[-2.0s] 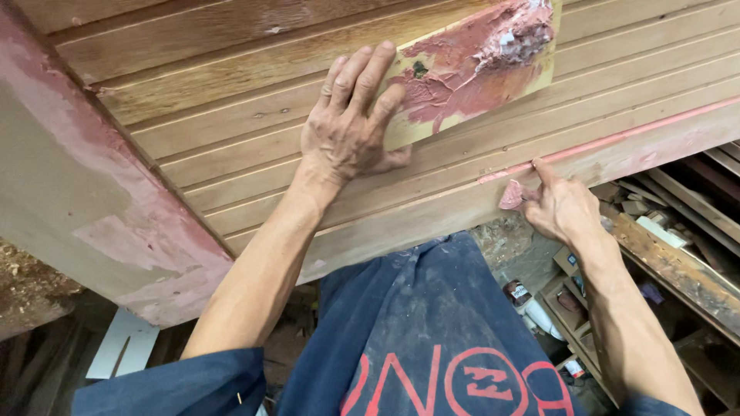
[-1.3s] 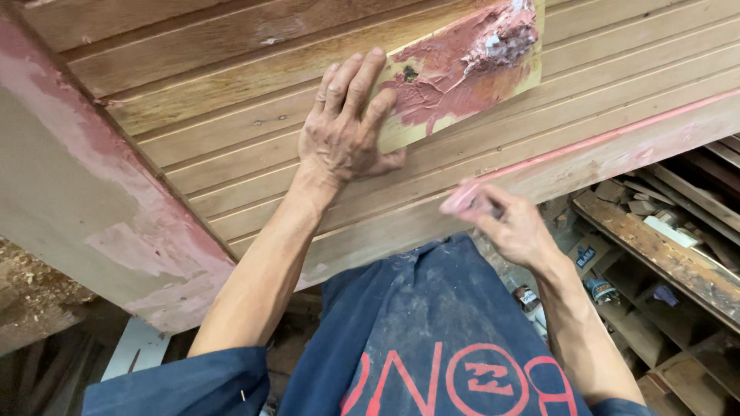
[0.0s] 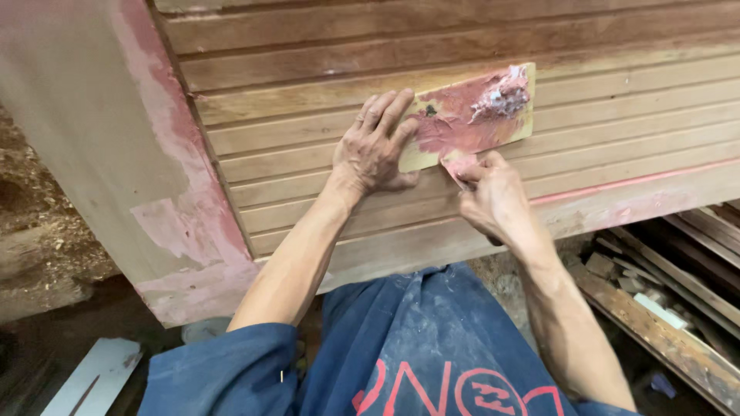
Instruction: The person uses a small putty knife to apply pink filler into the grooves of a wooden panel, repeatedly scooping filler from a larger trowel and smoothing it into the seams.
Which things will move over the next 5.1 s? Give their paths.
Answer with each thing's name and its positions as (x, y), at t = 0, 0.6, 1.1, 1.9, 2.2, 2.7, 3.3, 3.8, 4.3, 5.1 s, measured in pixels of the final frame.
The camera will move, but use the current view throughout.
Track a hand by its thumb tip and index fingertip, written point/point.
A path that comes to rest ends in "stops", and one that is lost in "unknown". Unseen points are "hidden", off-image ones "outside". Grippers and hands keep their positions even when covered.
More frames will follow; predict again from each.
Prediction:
small putty knife: (467, 181) (520, 224) (520, 226) (540, 226) (558, 244) (546, 225) (495, 234) (505, 226) (545, 210) (537, 238)
left hand: (415, 170)/(414, 123) (408, 178)/(409, 133) (406, 171)/(411, 132) (409, 173)/(410, 132) (409, 172)/(411, 133) (409, 175)/(409, 132) (409, 174)/(410, 130) (408, 176)/(411, 135) (402, 172)/(401, 131) (408, 166)/(406, 128)
right hand: (469, 187)/(453, 170) (526, 235)/(517, 219) (526, 230)/(517, 221) (546, 238)/(538, 224) (562, 243)/(553, 237) (553, 241)/(544, 217) (503, 251)/(492, 233) (529, 237)/(497, 228) (559, 215)/(531, 211) (531, 224)/(532, 216)

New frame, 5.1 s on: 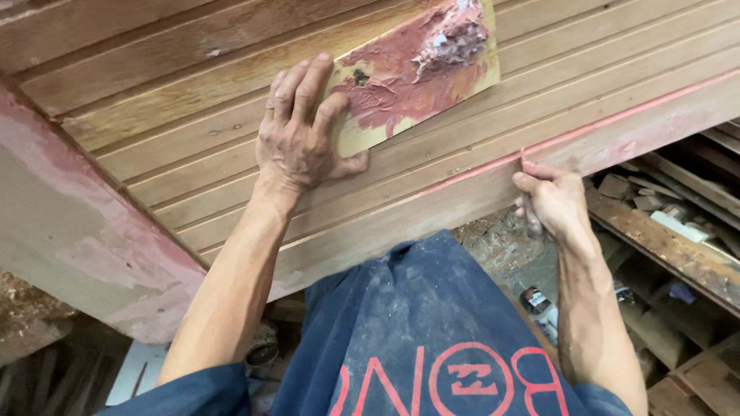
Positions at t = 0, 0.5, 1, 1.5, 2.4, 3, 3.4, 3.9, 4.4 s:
small putty knife: (527, 192) (500, 195) (519, 164) (541, 179) (462, 219) (561, 180) (472, 203) (438, 124) (443, 105)
yellow mixing board with pink filler: (414, 73) (415, 67) (414, 65) (415, 61) (414, 66) (416, 67) (414, 68) (409, 84) (406, 92)
left hand: (359, 141)/(341, 100) (363, 137)/(345, 91) (364, 142)/(344, 97) (366, 144)/(348, 93) (365, 144)/(347, 96) (366, 143)/(347, 98) (362, 143)/(343, 98) (375, 161)/(347, 118) (370, 162)/(337, 116)
right hand: (519, 178)/(522, 165) (486, 205)/(489, 177) (524, 178)/(514, 160) (544, 172)/(539, 159) (458, 214)/(462, 173) (553, 179)/(555, 158) (468, 199)/(476, 178) (439, 140)/(441, 114) (446, 123)/(444, 101)

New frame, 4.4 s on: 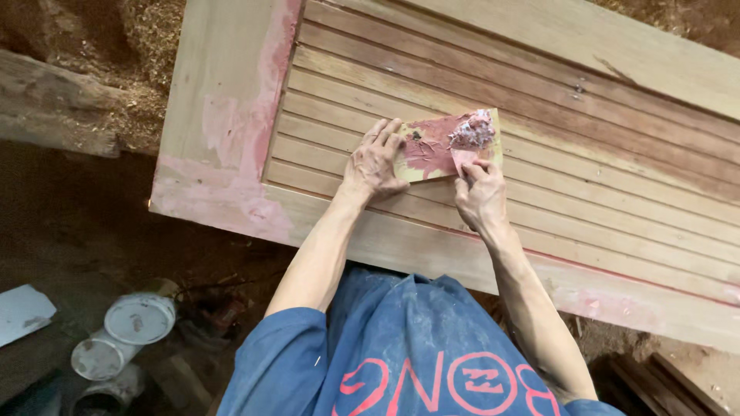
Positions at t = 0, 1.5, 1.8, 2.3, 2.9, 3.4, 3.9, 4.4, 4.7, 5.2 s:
small putty knife: (466, 169) (470, 237) (472, 237) (494, 239) (508, 273) (485, 157) (477, 164) (470, 227) (457, 240) (460, 236)
yellow mixing board with pink filler: (449, 146) (462, 121) (462, 120) (464, 121) (466, 124) (459, 131) (460, 134) (461, 134) (458, 131) (460, 127)
left hand: (403, 181)/(401, 138) (409, 161)/(414, 123) (408, 159)/(414, 122) (407, 159)/(414, 121) (409, 160)/(416, 121) stops
right hand: (463, 181)/(467, 167) (469, 246)/(468, 235) (467, 238)/(466, 235) (494, 246)/(494, 235) (499, 269)/(499, 266) (476, 169)/(485, 152) (472, 161)/(473, 149) (465, 234)/(462, 221) (458, 247)/(451, 234) (463, 241)/(459, 243)

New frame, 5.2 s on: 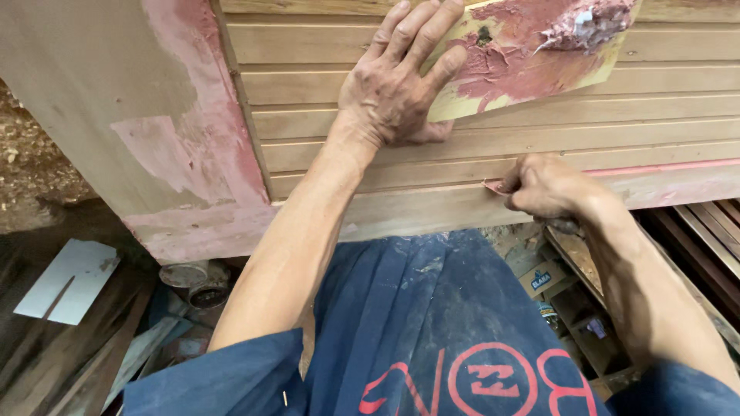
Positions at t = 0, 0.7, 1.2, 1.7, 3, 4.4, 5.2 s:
small putty knife: (510, 192) (516, 197) (508, 199) (507, 198) (482, 213) (554, 220) (507, 198)
left hand: (439, 122)/(452, 59) (439, 123)/(449, 58) (436, 120)/(452, 58) (436, 122)/(448, 59) (458, 111)/(473, 56) (445, 115)/(459, 55) (443, 122)/(454, 58)
right hand: (516, 204)/(507, 197) (512, 212)/(509, 194) (509, 214)/(502, 203) (536, 217)/(490, 198) (483, 206)/(485, 191) (554, 215)/(547, 210) (504, 216)/(504, 205)

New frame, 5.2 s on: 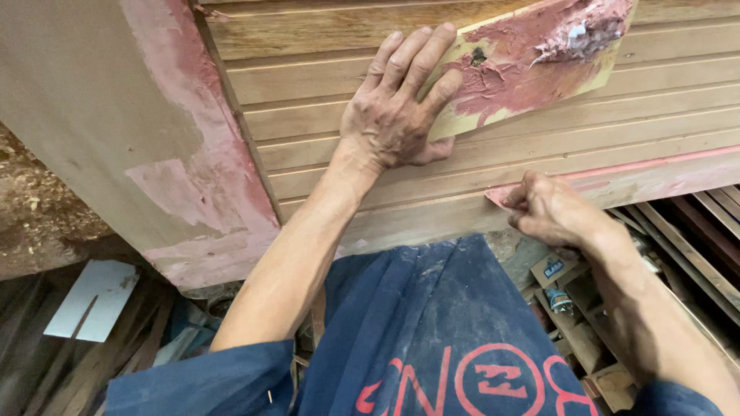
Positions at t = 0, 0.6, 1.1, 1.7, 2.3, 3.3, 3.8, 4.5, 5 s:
small putty knife: (513, 203) (565, 96) (538, 95) (565, 124) (562, 169) (525, 182) (555, 180) (562, 197) (535, 206)
yellow mixing board with pink filler: (527, 64) (526, 62) (527, 65) (497, 85) (516, 59) (519, 46) (518, 49) stops
left hand: (442, 139)/(446, 80) (447, 134)/(454, 69) (445, 129)/(452, 67) (419, 135)/(430, 79) (433, 126)/(445, 57) (424, 123)/(436, 55) stops
right hand: (512, 222)/(511, 210) (544, 119)/(562, 88) (537, 101)/(529, 79) (553, 139)/(561, 106) (554, 187)/(552, 159) (533, 193)/(535, 190) (557, 197)/(552, 176) (575, 209)/(554, 185) (528, 206)/(497, 170)

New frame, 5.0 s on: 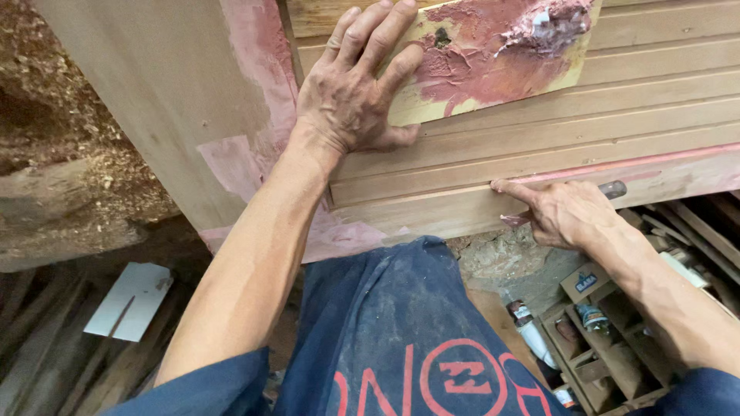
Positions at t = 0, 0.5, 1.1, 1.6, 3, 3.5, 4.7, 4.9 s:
small putty knife: (532, 215) (613, 209) (588, 191) (429, 220) (532, 94) (494, 186) (517, 173) (505, 176)
yellow mixing board with pink filler: (495, 53) (497, 62) (469, 56) (494, 55) (498, 49) (495, 30) (493, 16) (491, 19)
left hand: (405, 125)/(409, 54) (392, 126)/(405, 61) (394, 122)/(397, 58) (419, 119)/(433, 55) (427, 122)/(427, 59) (417, 106)/(418, 34) (410, 105)/(418, 29) (411, 105)/(413, 33)
right hand: (525, 215)/(490, 177) (609, 211)/(582, 174) (580, 193)/(586, 171) (431, 215)/(430, 201) (540, 93)/(519, 79) (495, 203)/(493, 182) (518, 190)/(509, 167) (508, 189)/(506, 174)

